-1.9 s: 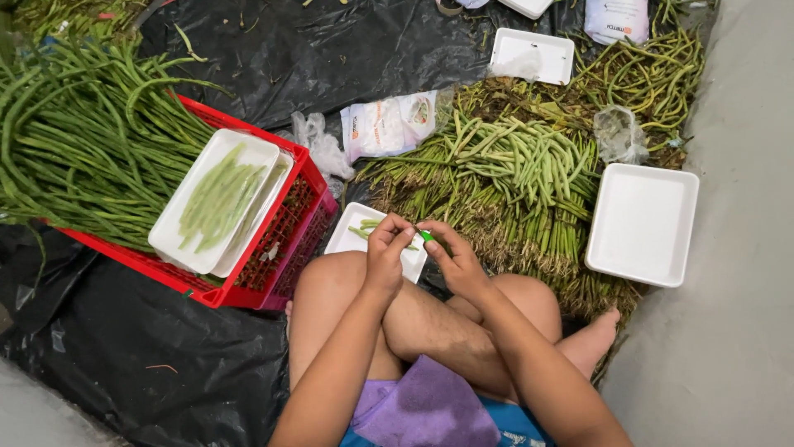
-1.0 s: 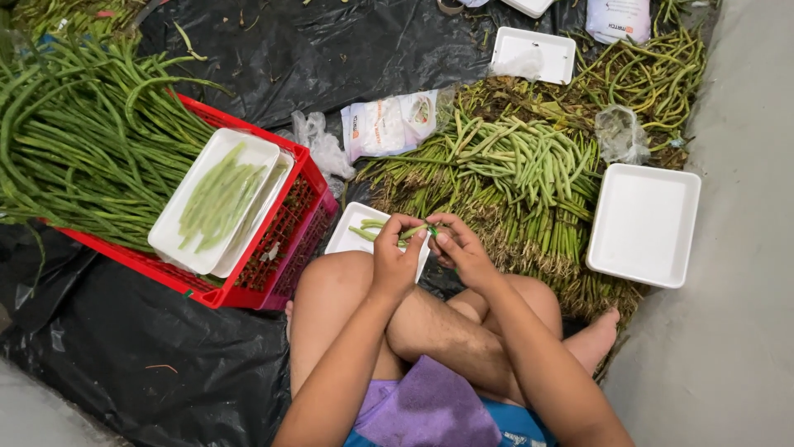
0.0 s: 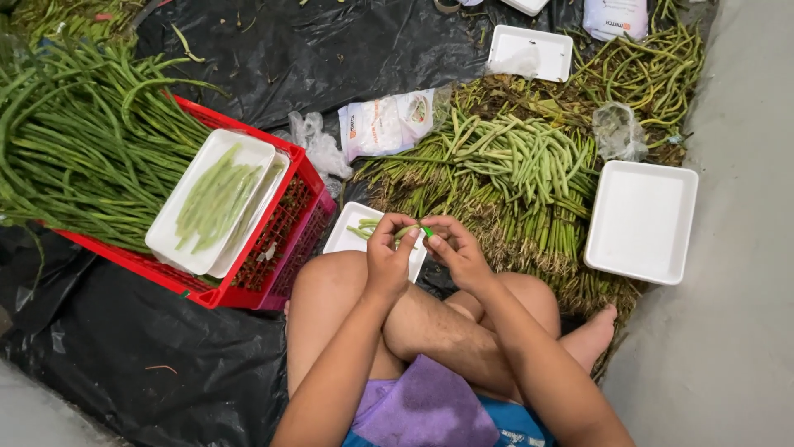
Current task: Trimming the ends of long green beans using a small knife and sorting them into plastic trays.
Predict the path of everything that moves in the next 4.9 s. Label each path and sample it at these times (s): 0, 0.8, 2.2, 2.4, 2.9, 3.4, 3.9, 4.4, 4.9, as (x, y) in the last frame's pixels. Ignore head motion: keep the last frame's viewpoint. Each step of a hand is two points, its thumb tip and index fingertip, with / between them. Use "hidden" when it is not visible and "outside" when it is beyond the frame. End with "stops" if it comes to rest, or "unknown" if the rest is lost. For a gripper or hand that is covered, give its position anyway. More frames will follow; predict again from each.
small green-handled knife: (429, 232) (430, 230) (432, 231) (432, 231) (433, 231) (434, 232) (440, 235) (443, 234) (461, 215)
right hand: (433, 236)/(423, 221) (435, 234)/(427, 220) (434, 234)/(422, 217) (435, 234)/(424, 218) (430, 234)/(420, 214) (430, 235)/(422, 217) (431, 234)/(425, 218) (438, 233)/(430, 215) (454, 216)/(456, 198)

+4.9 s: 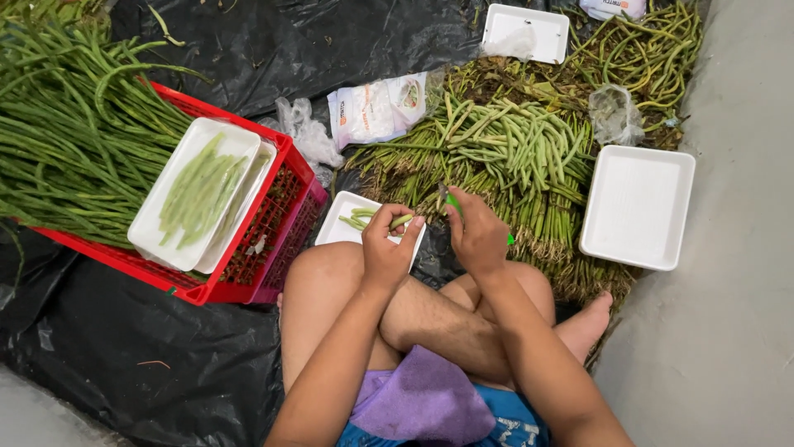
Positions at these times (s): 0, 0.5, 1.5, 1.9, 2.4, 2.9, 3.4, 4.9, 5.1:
small green-handled knife: (457, 204) (456, 200) (454, 206) (451, 212) (441, 224) (440, 225) (437, 228) (443, 227) (444, 231)
right hand: (449, 205)/(451, 186) (453, 205)/(456, 196) (454, 208)/(454, 174) (450, 210)/(449, 177) (437, 225)/(433, 189) (436, 225)/(431, 188) (427, 232)/(421, 195) (433, 227)/(423, 204) (434, 228)/(422, 200)

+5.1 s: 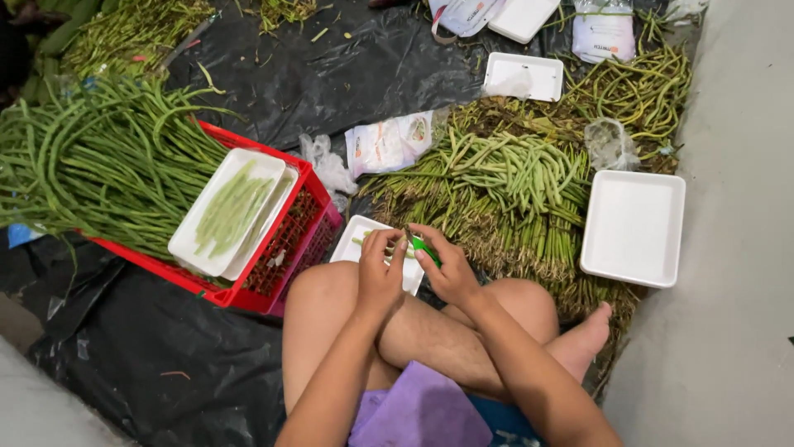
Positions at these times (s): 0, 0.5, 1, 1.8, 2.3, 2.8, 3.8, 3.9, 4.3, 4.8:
small green-handled knife: (424, 248) (471, 295) (414, 283) (367, 233) (342, 248) (402, 224) (406, 270) (405, 279) stops
single green bean: (390, 248) (385, 253) (360, 264) (351, 258) (338, 242) (344, 252) (347, 238) (345, 238) (339, 238) (338, 244)
purple cloth: (419, 411) (419, 411) (419, 411) (419, 411) (419, 411) (419, 411) (419, 411) (419, 411) outside (383, 435)
left hand: (406, 241)/(406, 237) (394, 248)/(394, 241) (367, 259)/(365, 253) (361, 259)/(357, 253) (339, 251)/(327, 247) (344, 245)/(334, 238) (330, 238)/(325, 234) stops
right hand: (419, 249)/(409, 224) (421, 254)/(413, 225) (433, 244)/(435, 216) (408, 246)/(408, 214) (394, 267)/(389, 238) (451, 244)/(452, 213) (446, 282)/(443, 270) (415, 278)/(413, 272) outside/(346, 411) (361, 423)/(348, 410)

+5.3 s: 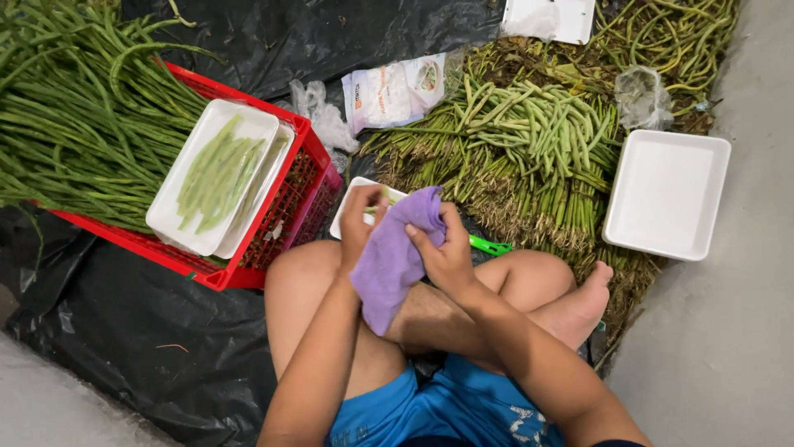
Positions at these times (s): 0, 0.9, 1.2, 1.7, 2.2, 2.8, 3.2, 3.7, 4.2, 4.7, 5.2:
single green bean: (372, 210) (396, 204) (403, 220) (371, 210) (349, 210) (381, 234) (368, 199) (396, 195) (407, 205) (418, 216) (430, 228)
purple cloth: (396, 255) (469, 188) (469, 192) (387, 176) (364, 195) (390, 200) (413, 196) (407, 191) (412, 195) (412, 198) (432, 204)
left hand: (387, 199)/(384, 189) (395, 208)/(404, 196) (424, 215)/(426, 214) (394, 204)/(374, 191) (376, 191)/(355, 194) (376, 194)/(365, 196) (367, 203)/(360, 196) (394, 204)/(391, 198) (410, 214)/(422, 193) (417, 222)/(424, 218) (424, 235)/(429, 231)
right hand: (403, 229)/(417, 217) (503, 172)/(515, 169) (506, 175)/(515, 172) (423, 207)/(453, 161) (379, 243)/(380, 201) (407, 212)/(399, 201) (429, 197)/(428, 184) (392, 235)/(393, 203) (417, 203)/(425, 193) (417, 216)/(428, 207) (449, 203)/(464, 193)

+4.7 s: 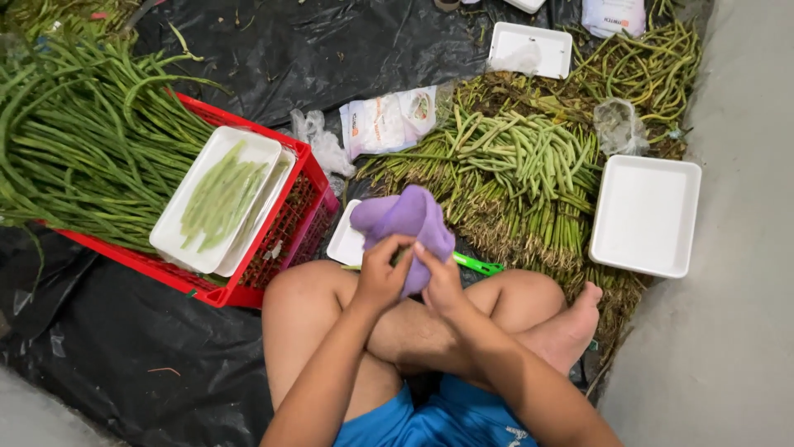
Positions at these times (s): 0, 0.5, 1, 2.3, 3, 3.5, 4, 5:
single green bean: (415, 244) (427, 255) hidden (438, 241) (434, 202) (443, 246) (411, 206) (458, 229)
purple cloth: (408, 226) (428, 232) (412, 229) (438, 224) (417, 229) (453, 220) (407, 221) (472, 207)
left hand: (414, 250)/(420, 246) (420, 262)/(426, 258) (416, 254)/(424, 247) (434, 251)/(438, 255) (423, 255)/(428, 249) (432, 258)/(436, 261) (403, 240)/(408, 237) (426, 256)/(425, 266)
right hand: (414, 244)/(424, 235) (444, 231)/(459, 221) (422, 233)/(430, 229) (448, 218)/(460, 208) (425, 221)/(431, 212) (481, 209)/(479, 203) (418, 236)/(419, 231) (508, 198)/(501, 199)

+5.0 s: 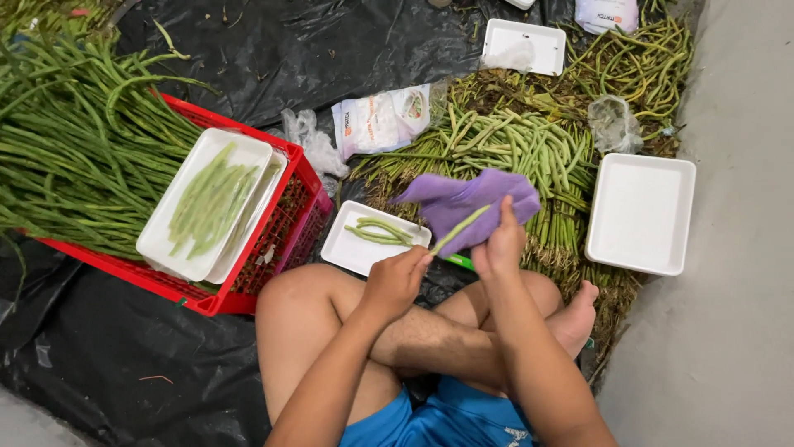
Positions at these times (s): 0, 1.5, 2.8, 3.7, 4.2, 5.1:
single green bean: (459, 228) (426, 191) (433, 200) (446, 213) (417, 280) (405, 226)
purple cloth: (471, 206) (450, 205) (442, 212) (504, 191) (381, 237) (403, 239)
left hand: (426, 257)/(426, 267) (415, 236)/(423, 235) (422, 246)/(427, 246) (433, 255)/(443, 260) (411, 246)/(420, 265) (406, 240)/(411, 253)
right hand: (508, 197)/(501, 198) (440, 215)/(447, 210) (446, 209)/(463, 191) (536, 190)/(548, 181) (402, 252)/(393, 224) (419, 254)/(403, 225)

